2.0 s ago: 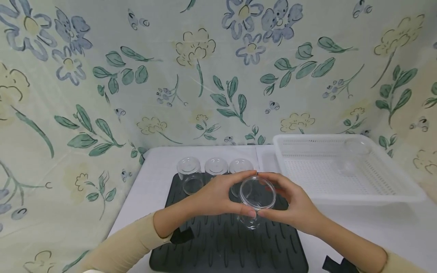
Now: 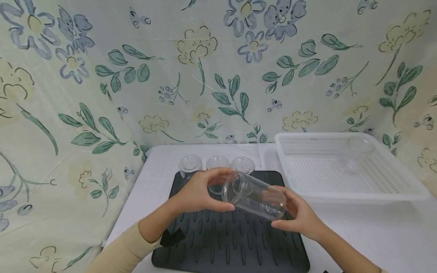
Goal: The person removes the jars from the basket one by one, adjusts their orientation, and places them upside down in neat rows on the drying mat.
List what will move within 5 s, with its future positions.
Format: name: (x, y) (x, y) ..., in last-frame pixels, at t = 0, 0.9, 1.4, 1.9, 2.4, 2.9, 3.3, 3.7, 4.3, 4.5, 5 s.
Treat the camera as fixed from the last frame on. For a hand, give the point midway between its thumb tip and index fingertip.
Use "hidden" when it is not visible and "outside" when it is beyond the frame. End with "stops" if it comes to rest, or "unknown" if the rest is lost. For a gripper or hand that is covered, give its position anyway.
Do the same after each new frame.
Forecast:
clear plastic jar: (254, 196) (261, 201) (261, 208) (261, 209) (256, 206) (248, 203) (240, 202) (226, 202) (203, 201) (197, 201) (190, 201)
left hand: (237, 188) (245, 214) (256, 226) (259, 226) (240, 222) (203, 228) (183, 234) (178, 239) stops
right hand: (273, 204) (284, 191) (273, 194) (267, 196) (264, 194) (255, 193) (247, 192) (232, 191) (208, 190) (201, 190) (192, 191)

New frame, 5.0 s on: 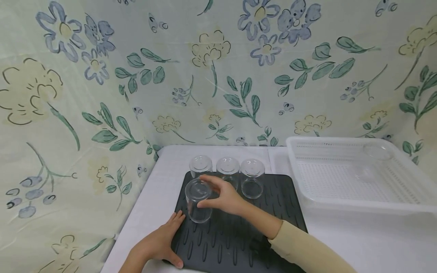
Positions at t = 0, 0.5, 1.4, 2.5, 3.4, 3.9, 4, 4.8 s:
right hand: (202, 190) (199, 193) (221, 191) (310, 182) (366, 165) (393, 155) (395, 153) (389, 152)

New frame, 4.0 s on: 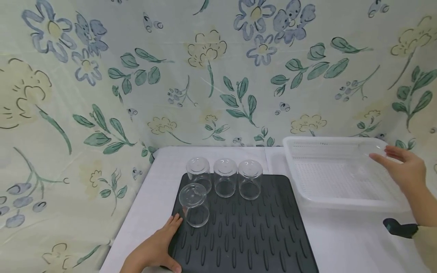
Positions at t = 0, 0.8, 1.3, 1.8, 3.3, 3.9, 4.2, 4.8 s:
clear plastic jar: (365, 160) (367, 160) (367, 158) (367, 158) (355, 168) (350, 169) (345, 170) (333, 174)
right hand: (389, 151) (383, 150) (380, 149) (381, 151) (370, 157) (365, 160) (360, 161) (349, 164)

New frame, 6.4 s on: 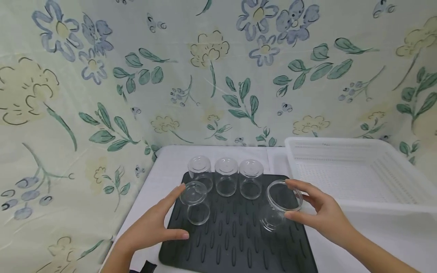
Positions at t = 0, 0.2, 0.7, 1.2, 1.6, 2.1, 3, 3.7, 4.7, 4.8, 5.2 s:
clear plastic jar: (279, 206) (275, 208) (262, 216) (257, 219) (255, 221) (253, 221) (251, 215) (255, 214) (269, 212) stops
left hand: (190, 209) (206, 207) (243, 209) (257, 212) (259, 212) (259, 213) (256, 208) (246, 209) (254, 223) (255, 225) (258, 231)
right hand: (291, 197) (286, 200) (272, 207) (265, 212) (263, 214) (264, 213) (250, 225) (274, 220) (295, 203) (294, 202) (283, 201)

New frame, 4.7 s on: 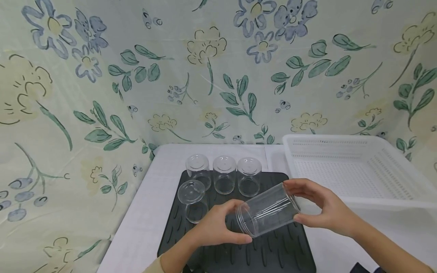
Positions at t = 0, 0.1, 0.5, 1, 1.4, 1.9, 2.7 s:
clear plastic jar: (268, 210) (268, 210) (267, 211) (257, 216) (247, 209) (236, 201) (229, 201)
left hand: (253, 221) (254, 223) (257, 229) (254, 232) (239, 229) (205, 247) (183, 237)
right hand: (293, 200) (292, 199) (281, 199) (263, 205) (253, 199) (241, 194) (233, 195)

